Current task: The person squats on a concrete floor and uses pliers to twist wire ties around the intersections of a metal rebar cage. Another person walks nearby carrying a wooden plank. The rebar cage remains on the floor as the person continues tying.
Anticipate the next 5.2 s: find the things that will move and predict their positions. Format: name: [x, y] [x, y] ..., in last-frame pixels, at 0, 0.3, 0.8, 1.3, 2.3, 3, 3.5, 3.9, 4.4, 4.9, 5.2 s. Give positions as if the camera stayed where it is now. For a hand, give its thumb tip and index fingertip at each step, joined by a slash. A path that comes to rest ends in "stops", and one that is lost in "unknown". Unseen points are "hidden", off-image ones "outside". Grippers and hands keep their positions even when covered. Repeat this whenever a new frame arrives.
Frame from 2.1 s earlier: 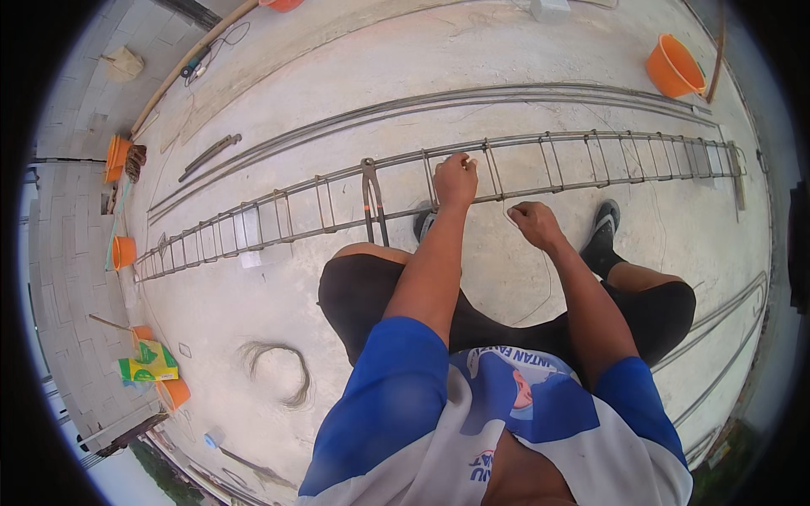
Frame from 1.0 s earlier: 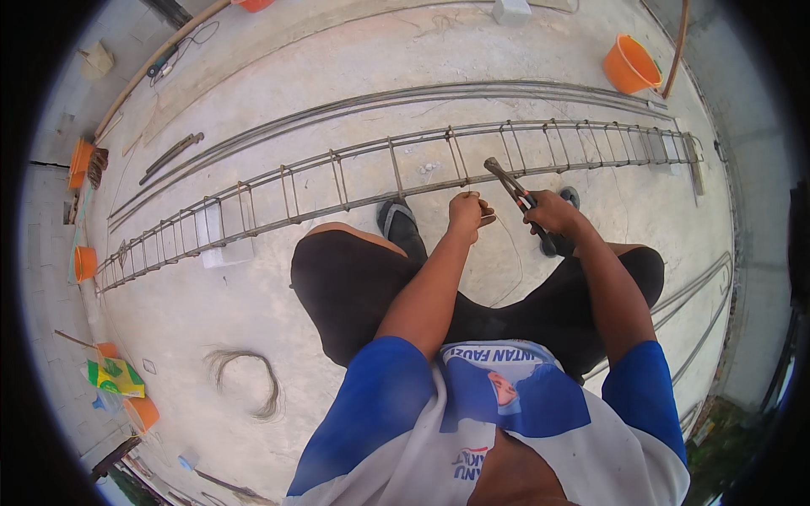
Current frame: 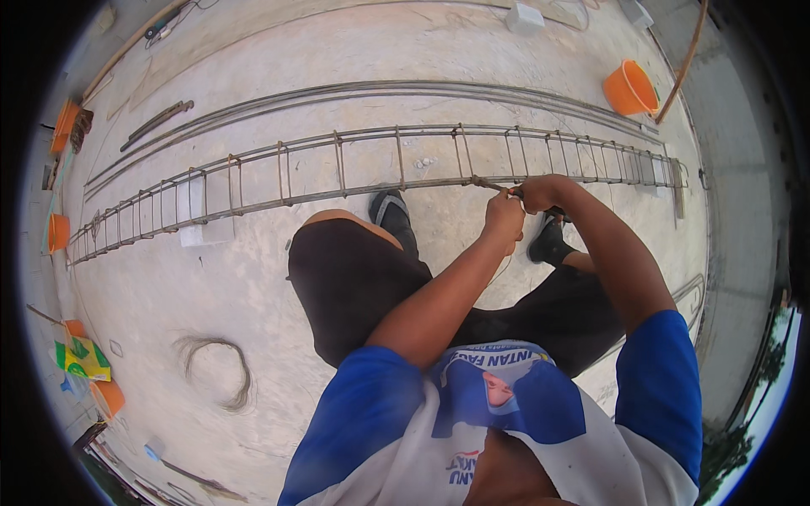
pincer pliers with black and orange handles: [509, 191] [507, 189] [518, 189] [518, 176] [510, 196] [516, 195] [515, 192] [515, 186] [513, 214] [486, 220] [495, 193]
left hand: [518, 198]/[519, 189] [517, 213]/[520, 211] [515, 205]/[518, 180] [518, 186]/[523, 179] [528, 205]/[525, 182] [530, 199]/[525, 182] [529, 203]/[523, 183] [521, 203]/[523, 185] [494, 210]/[501, 169] [477, 202]/[475, 204] [489, 173]/[486, 178]
right hand: [538, 211]/[526, 204] [526, 203]/[527, 201] [523, 208]/[529, 211] [542, 179]/[544, 177] [527, 215]/[537, 219] [541, 214]/[546, 206] [538, 211]/[544, 208] [534, 196]/[541, 187] [529, 219]/[518, 223] [514, 235]/[507, 245] [518, 230]/[507, 236]

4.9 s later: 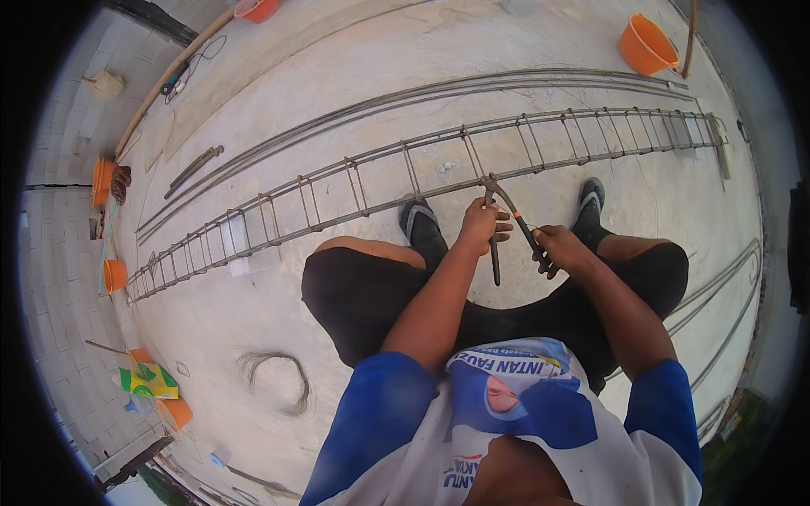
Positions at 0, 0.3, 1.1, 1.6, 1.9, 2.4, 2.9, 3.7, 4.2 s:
pincer pliers with black and orange handles: [505, 219] [505, 192] [288, 172] [337, 184] stops
thin piece of tie wire: hidden hidden [489, 163] [470, 159] [494, 142] [492, 136] [460, 113] [465, 116] [461, 122]
left hand: [495, 202]/[496, 203] [495, 173]/[495, 177] [296, 155]/[289, 154] [436, 153]/[430, 152] [448, 144]/[448, 157] [448, 116]/[439, 113] [459, 117]/[457, 127] [460, 140]/[461, 138] [457, 149]/[452, 141]
right hand: [535, 231]/[531, 242] [537, 225]/[531, 232] [517, 176]/[514, 176] [493, 194]/[489, 188] [510, 182]/[503, 178] [506, 177]/[500, 173] [470, 144]/[467, 149] stops

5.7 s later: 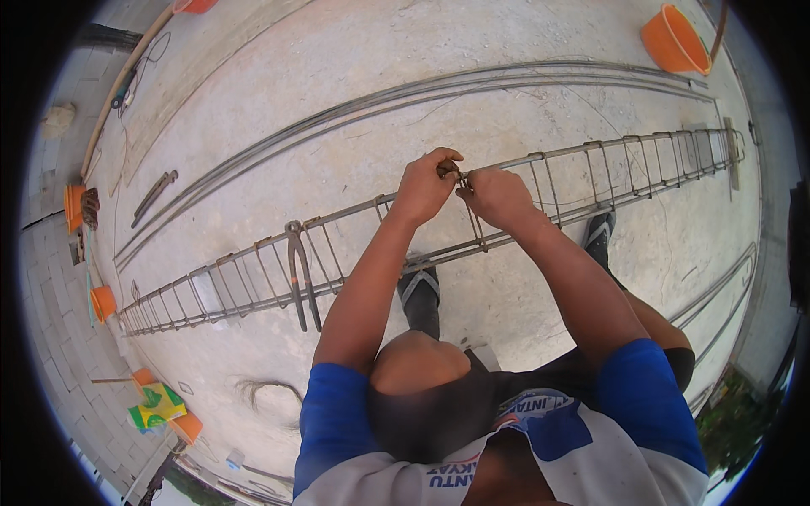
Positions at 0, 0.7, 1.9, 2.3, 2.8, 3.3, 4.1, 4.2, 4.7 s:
pincer pliers with black and orange handles: [300, 269] [300, 269] [308, 252] [492, 197] [542, 146] [499, 126] [511, 147] [511, 123] [514, 144]
thin piece of tie wire: [461, 177] [452, 156] [489, 150] [483, 147] [453, 99] [422, 104] [525, 53] [496, 45] hidden
left hand: [453, 174]/[458, 159] [447, 169]/[445, 145] [315, 236]/[311, 239] [452, 191]/[439, 166] [454, 157]/[459, 160] [450, 157]/[457, 161] [523, 159]/[501, 139] [516, 151]/[497, 134] [535, 150]/[519, 135]
right hand: [476, 192]/[480, 193] [466, 149]/[464, 147] [436, 333]/[429, 279] [511, 242]/[514, 236] [588, 144]/[547, 119] [534, 103]/[482, 102] [532, 151]/[531, 139] [499, 132]/[493, 110] [534, 141]/[536, 132]

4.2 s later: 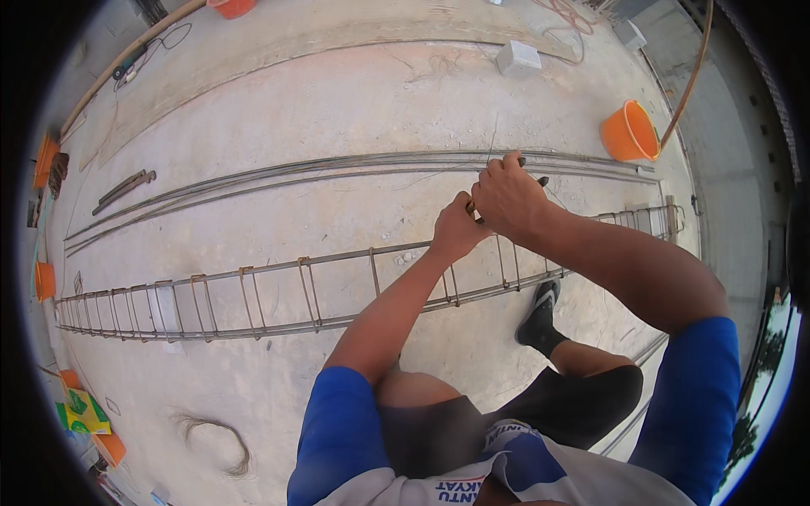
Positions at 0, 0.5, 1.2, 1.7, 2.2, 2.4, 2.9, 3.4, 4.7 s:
pincer pliers with black and orange handles: [496, 200] [495, 217] [493, 213] [487, 196] [474, 196] [487, 198] [487, 204] [486, 208] [545, 262]
left hand: [491, 223]/[478, 208] [510, 223]/[498, 210] [514, 215]/[497, 202] [502, 214]/[495, 201] [508, 208]/[503, 196] [503, 213]/[499, 193] [502, 222]/[491, 220] [500, 231]/[493, 214] [537, 220]/[533, 222]
right hand: [490, 205]/[489, 187] [512, 216]/[513, 209] [515, 213]/[517, 204] [505, 192]/[498, 177] [495, 192]/[490, 175] [507, 202]/[503, 187] [494, 189]/[493, 178] [506, 208]/[502, 187] [550, 298]/[542, 278]

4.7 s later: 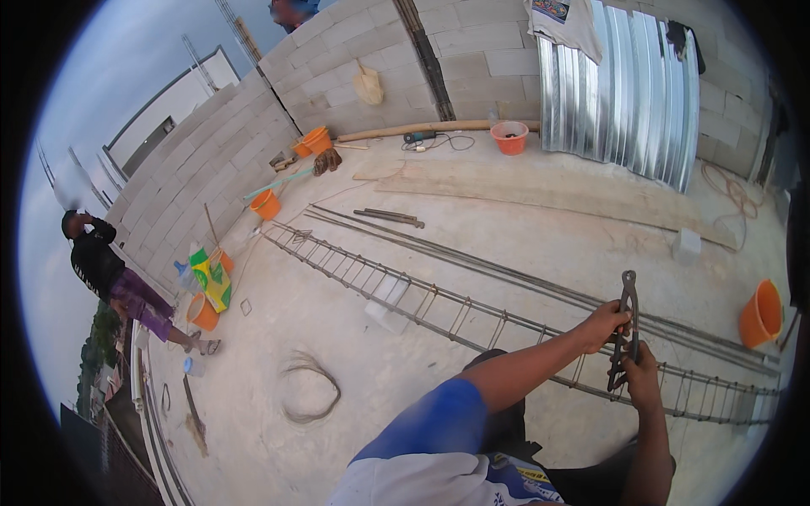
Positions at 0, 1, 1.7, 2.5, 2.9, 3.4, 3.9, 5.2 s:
pincer pliers with black and orange handles: [626, 326] [621, 344] [622, 346] [609, 353] [603, 370] [607, 350] [612, 346] [608, 336]
thin piece of tie wire: hidden [644, 326] [646, 344] [642, 353] [637, 368] [633, 355] [630, 355] [635, 341]
left hand: [632, 312]/[631, 317] [640, 338]/[638, 340] [626, 342]/[630, 343] [632, 349]/[627, 362] [619, 381]/[614, 381] [625, 353]/[617, 356] [617, 347]/[616, 343] [624, 325]/[623, 332]
right hand: [626, 358]/[627, 349] [647, 340]/[641, 335] [647, 349]/[648, 346] [642, 364]/[643, 364] [638, 376]/[639, 373] [640, 362]/[640, 362] [635, 366]/[635, 364] [643, 351]/[644, 347]

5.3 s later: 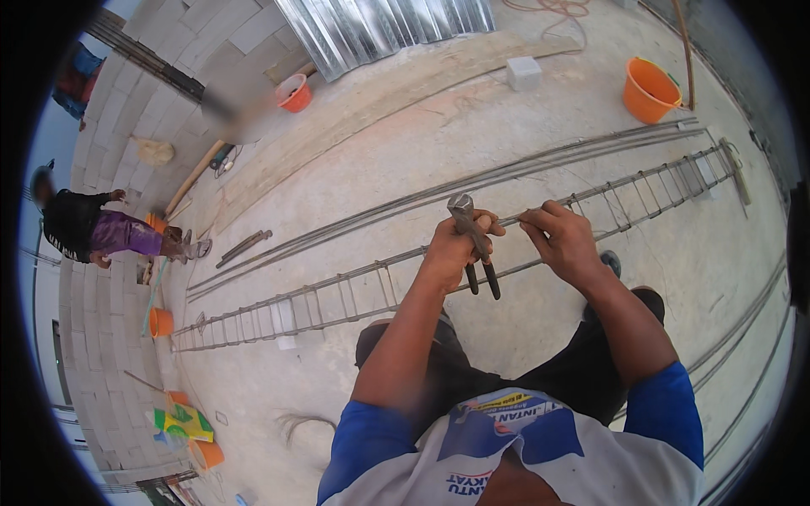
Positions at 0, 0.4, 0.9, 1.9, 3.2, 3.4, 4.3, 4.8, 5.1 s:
pincer pliers with black and orange handles: [473, 240] [484, 248] [485, 234] [488, 216] [553, 252] stops
left hand: [487, 214]/[492, 221] [496, 232]/[496, 240] [480, 238]/[481, 227] [477, 194]/[478, 188] [552, 192]/[555, 147] [415, 272]/[411, 258] [390, 418]/[389, 415] [350, 377]/[351, 371] [356, 375]/[357, 369]
right hand: [527, 225]/[526, 220] [532, 223]/[530, 218] [530, 221]/[530, 217] [505, 254]/[515, 219] [580, 196]/[583, 196] [624, 214]/[628, 217] [618, 239]/[620, 238] [658, 296]/[660, 298] [658, 308]/[660, 306]

